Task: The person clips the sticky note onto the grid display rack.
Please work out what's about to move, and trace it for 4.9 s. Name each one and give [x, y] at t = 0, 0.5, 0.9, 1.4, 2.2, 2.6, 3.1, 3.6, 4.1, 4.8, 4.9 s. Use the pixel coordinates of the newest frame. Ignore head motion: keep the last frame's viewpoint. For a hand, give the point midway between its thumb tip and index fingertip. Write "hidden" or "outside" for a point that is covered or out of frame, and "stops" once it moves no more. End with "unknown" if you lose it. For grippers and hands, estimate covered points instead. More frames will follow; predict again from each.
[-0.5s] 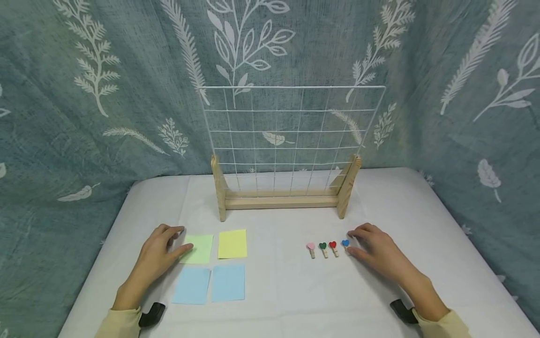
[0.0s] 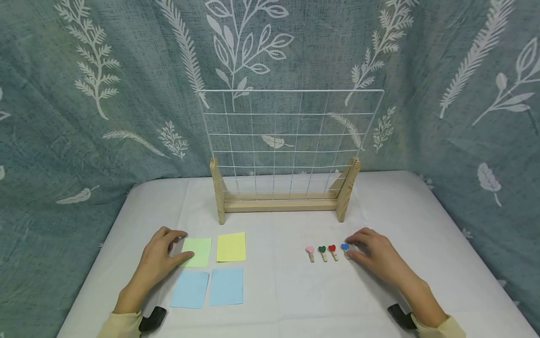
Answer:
light green sticky note: [196, 253] [196, 253] [196, 252] [196, 254] [197, 251] [192, 241] [202, 225] [225, 212] [238, 209] [244, 199] [245, 198]
blue heart clothespin: [345, 249] [345, 249] [346, 249] [348, 249] [345, 246] [334, 229] [313, 214] [297, 202] [284, 200] [271, 192] [272, 190]
left hand: [199, 241] [199, 243] [197, 242] [193, 241] [191, 238] [187, 230] [195, 215] [218, 202] [231, 198] [239, 191] [240, 190]
right hand: [350, 245] [348, 245] [347, 247] [349, 247] [346, 242] [335, 229] [316, 212] [300, 200] [289, 198] [277, 191] [276, 188]

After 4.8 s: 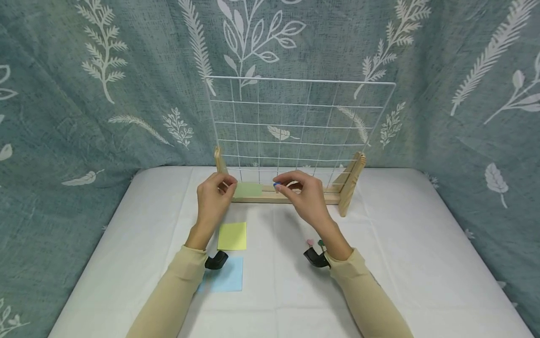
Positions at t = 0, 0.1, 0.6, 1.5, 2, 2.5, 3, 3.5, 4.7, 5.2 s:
light green sticky note: [248, 190] [249, 189] [250, 188] [253, 181] stops
blue heart clothespin: [276, 184] [276, 182] [269, 172] [258, 167] [255, 167] stops
left hand: [243, 182] [244, 181] [246, 178] [248, 172] [247, 171] [246, 171] [246, 170] [245, 169] [248, 176] [244, 186]
right hand: [281, 183] [281, 180] [274, 171] [263, 166] [260, 166] [258, 168] [256, 167] [257, 166] [277, 175] [292, 184]

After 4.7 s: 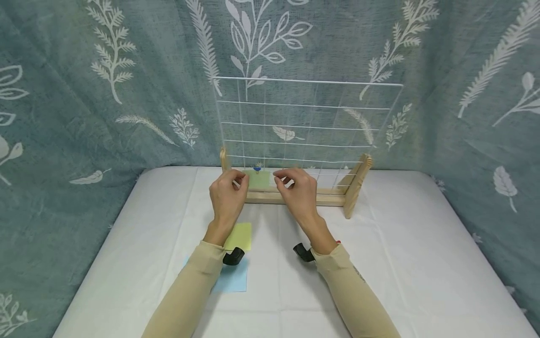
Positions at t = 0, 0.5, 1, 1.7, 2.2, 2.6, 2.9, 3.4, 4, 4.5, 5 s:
left hand: [253, 176] [249, 186] [249, 195] [240, 205] [236, 210] [232, 213] [231, 216] [231, 224] [238, 233] [239, 235] [244, 232]
right hand: [282, 175] [297, 185] [309, 194] [320, 206] [333, 216] [344, 226] [344, 235] [343, 242] stops

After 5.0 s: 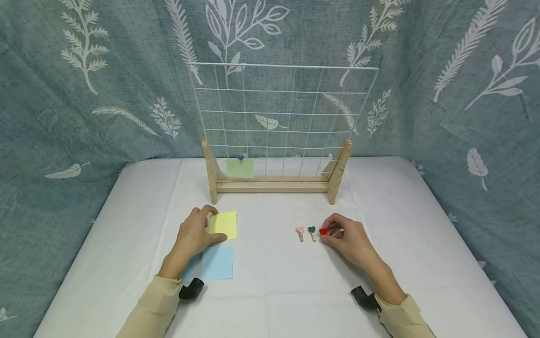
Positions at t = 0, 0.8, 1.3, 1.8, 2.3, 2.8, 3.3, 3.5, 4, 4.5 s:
yellow sticky note: [223, 225] [223, 226] [228, 218] [233, 215] [241, 210] [251, 206] [261, 204] [263, 204] [268, 199] [273, 192]
red heart clothespin: [324, 232] [323, 230] [322, 226] [319, 220] [309, 209] [297, 195] [293, 186] [291, 184] [287, 181] [287, 172]
left hand: [230, 222] [221, 216] [224, 209] [229, 205] [239, 199] [250, 194] [260, 192] [262, 191] [268, 187] [273, 182]
right hand: [326, 231] [326, 228] [325, 224] [323, 217] [315, 206] [303, 192] [300, 183] [298, 182] [295, 179] [294, 171]

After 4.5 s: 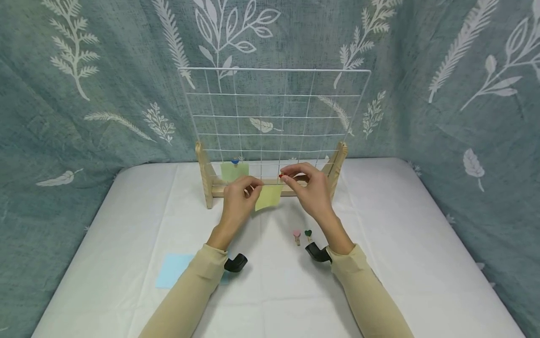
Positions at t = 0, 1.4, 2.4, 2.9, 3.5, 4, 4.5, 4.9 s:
yellow sticky note: [268, 196] [273, 180] [272, 177] stops
red heart clothespin: [281, 176] [279, 162] stops
left hand: [268, 185] [271, 169] [270, 167] [270, 166] [269, 166] [266, 164] stops
right hand: [289, 175] [285, 159] [284, 160] [282, 161] [282, 160] [281, 160] [283, 161] [288, 162]

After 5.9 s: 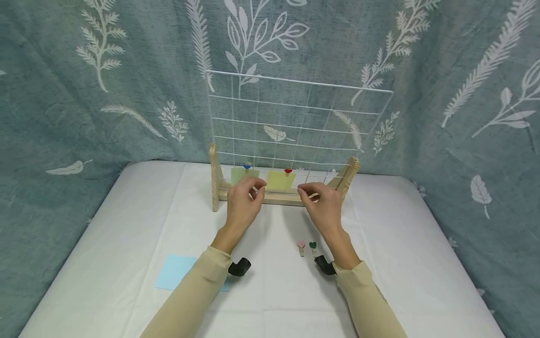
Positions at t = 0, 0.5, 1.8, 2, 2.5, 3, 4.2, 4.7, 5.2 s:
light blue sticky note: [225, 284] [225, 284] [225, 284] [225, 284] [225, 284] [225, 284] [214, 274] [214, 275] [218, 268]
left hand: [271, 185] [261, 191] [236, 222] [232, 228] [226, 243] [225, 254] [220, 261] [215, 254] [218, 248]
right hand: [305, 187] [314, 198] [321, 235] [320, 240] [318, 244] [318, 247] [319, 246] [320, 245] [321, 243]

